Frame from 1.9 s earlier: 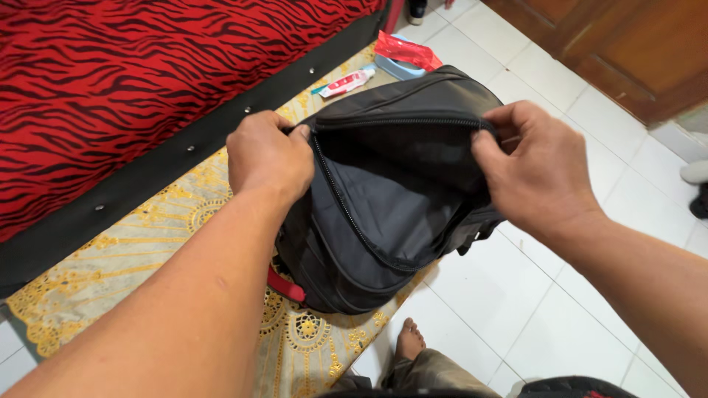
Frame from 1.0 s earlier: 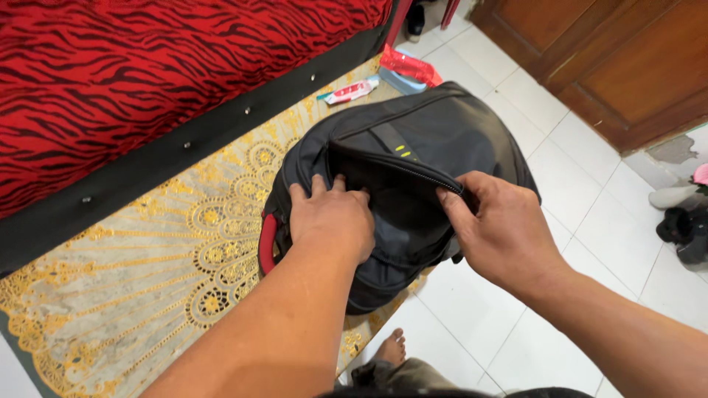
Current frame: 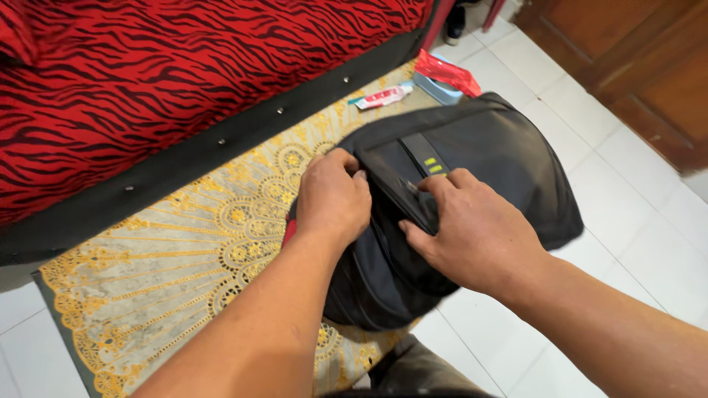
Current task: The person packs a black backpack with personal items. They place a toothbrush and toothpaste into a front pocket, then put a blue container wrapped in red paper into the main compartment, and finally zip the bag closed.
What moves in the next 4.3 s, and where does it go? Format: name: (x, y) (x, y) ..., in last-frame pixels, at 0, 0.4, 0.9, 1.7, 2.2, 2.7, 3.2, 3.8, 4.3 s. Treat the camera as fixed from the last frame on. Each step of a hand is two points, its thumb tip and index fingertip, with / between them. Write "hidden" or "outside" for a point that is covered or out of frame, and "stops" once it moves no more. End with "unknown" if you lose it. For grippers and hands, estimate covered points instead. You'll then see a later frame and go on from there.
black backpack: (431, 205) (448, 203) (438, 203) (446, 208) (453, 212) (443, 213) (447, 209) (460, 196) (451, 208)
left hand: (360, 172)/(353, 164) (349, 155)/(346, 153) (386, 121)/(381, 119) (385, 252)/(379, 202) (370, 213)/(351, 191) (411, 217)/(390, 214) (395, 224)/(392, 212) (482, 218)/(457, 187) (453, 208)/(447, 202)
right hand: (407, 228)/(423, 187) (410, 197)/(394, 182) (465, 175)/(444, 175) (516, 154)/(521, 150) (430, 274)/(444, 210) (441, 285)/(444, 239) (517, 220)/(517, 174) (514, 207)/(498, 169) (516, 213)/(500, 180)

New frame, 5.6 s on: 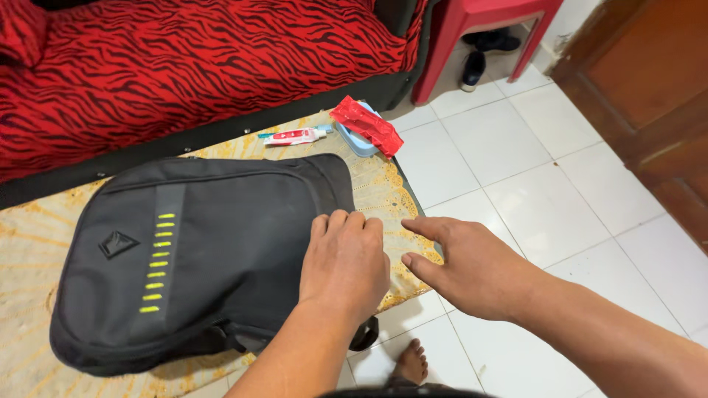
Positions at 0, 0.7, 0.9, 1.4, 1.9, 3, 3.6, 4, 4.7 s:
toothpaste tube and teal toothbrush: (294, 136) (294, 136) (294, 136) (294, 136) (294, 136) (300, 148) (302, 148) (368, 119) (457, 132)
left hand: (374, 254)/(371, 245) (398, 232)/(393, 225) (394, 215)/(389, 207) (362, 177)/(359, 171) (339, 164)/(336, 164) (322, 164)/(317, 159) (307, 157)/(301, 154) (358, 125)/(355, 131) (437, 117)/(434, 118)
right hand: (405, 260)/(407, 223) (440, 230)/(433, 200) (435, 208)/(429, 179) (404, 174)/(396, 150) (376, 140)/(366, 127) (381, 129)/(365, 131) (380, 128)/(366, 129) (371, 102)/(368, 117) (444, 124)/(431, 139)

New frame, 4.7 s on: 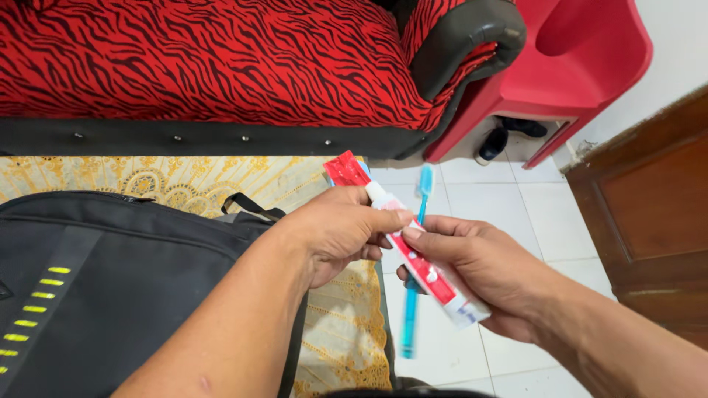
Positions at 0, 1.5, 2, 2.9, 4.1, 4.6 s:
toothpaste tube and teal toothbrush: (420, 256) outside outside outside outside outside
left hand: (411, 219)/(409, 217) outside outside outside outside outside
right hand: (417, 229)/(400, 235) outside outside (185, 393)/(221, 389) outside outside

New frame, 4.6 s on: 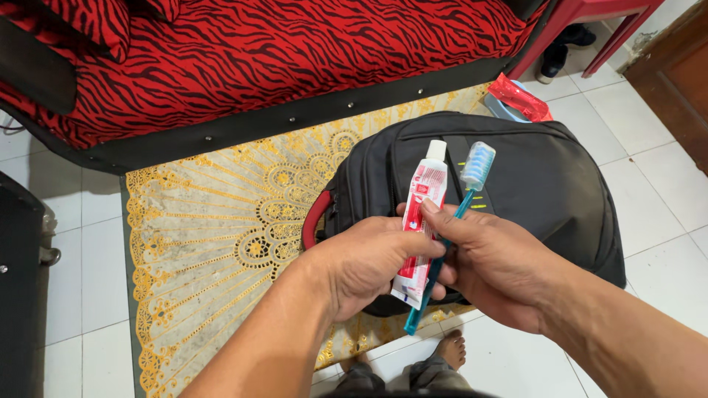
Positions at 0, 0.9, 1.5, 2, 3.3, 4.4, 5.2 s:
black backpack: (470, 205) (470, 205) (470, 205) (457, 205) (465, 188) (451, 193) (457, 197)
toothpaste tube and teal toothbrush: (427, 227) (450, 254) (364, 228) (379, 227) (412, 177) hidden hidden
left hand: (437, 250)/(451, 254) (461, 265)/(474, 268) (383, 235)/(387, 231) (382, 246)/(391, 237) (435, 173)/(438, 163) (429, 178)/(421, 152) (415, 214)/(419, 207)
right hand: (428, 206)/(410, 235) (453, 234)/(424, 254) (424, 247)/(449, 209) (537, 169)/(553, 183) (455, 206)/(464, 184) (426, 227)/(440, 204) (412, 253)/(425, 215)

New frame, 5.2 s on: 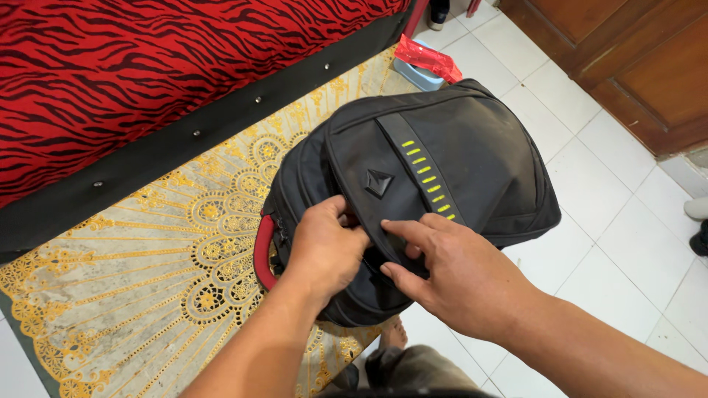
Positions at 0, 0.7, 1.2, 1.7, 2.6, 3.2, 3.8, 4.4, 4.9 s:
black backpack: (409, 193) (422, 186) (434, 177) (429, 183) (433, 178) (418, 187) (421, 183) (432, 183) (434, 179)
left hand: (375, 225)/(376, 215) (350, 185)/(344, 204) (337, 129)/(316, 120) (349, 130)/(372, 130) (303, 139)/(316, 136) (358, 297)/(364, 283) (390, 282)/(388, 282) (368, 222)/(349, 242) (370, 222)/(350, 241)
right hand: (387, 275)/(386, 226) (405, 207)/(403, 181) (395, 205)/(398, 135) (402, 194)/(402, 125) (391, 193)/(384, 134) (396, 184)/(403, 131) (385, 264)/(400, 303) (422, 286)/(431, 292) (483, 218)/(491, 228)

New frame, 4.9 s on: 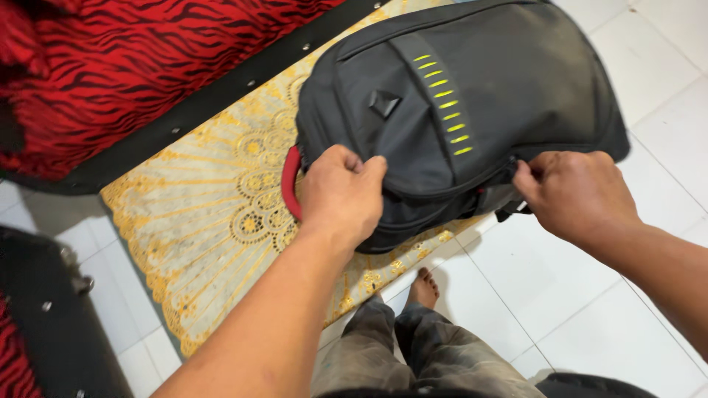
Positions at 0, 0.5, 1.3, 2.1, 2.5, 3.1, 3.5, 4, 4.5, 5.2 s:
black backpack: (454, 116) (460, 109) (443, 122) (461, 111) (416, 128) (406, 115) (403, 107) (416, 105) (401, 115) (400, 129)
left hand: (378, 161)/(358, 180) (368, 189)/(356, 202) (423, 214)/(425, 247) (350, 210)/(343, 215) (299, 149)/(296, 154) (302, 90)/(301, 89) (327, 58)/(295, 62) (332, 98)/(321, 87) (393, 157)/(397, 140) (334, 172)/(353, 133)
right hand: (518, 166)/(530, 180) (479, 185)/(477, 190) (435, 252)/(442, 249) (411, 195)/(409, 213) (389, 219)/(393, 256) (414, 132)/(418, 78) (495, 26)/(515, 42) (517, 12)/(530, 20) (479, 41)/(488, 39) (490, 46)/(515, 48)

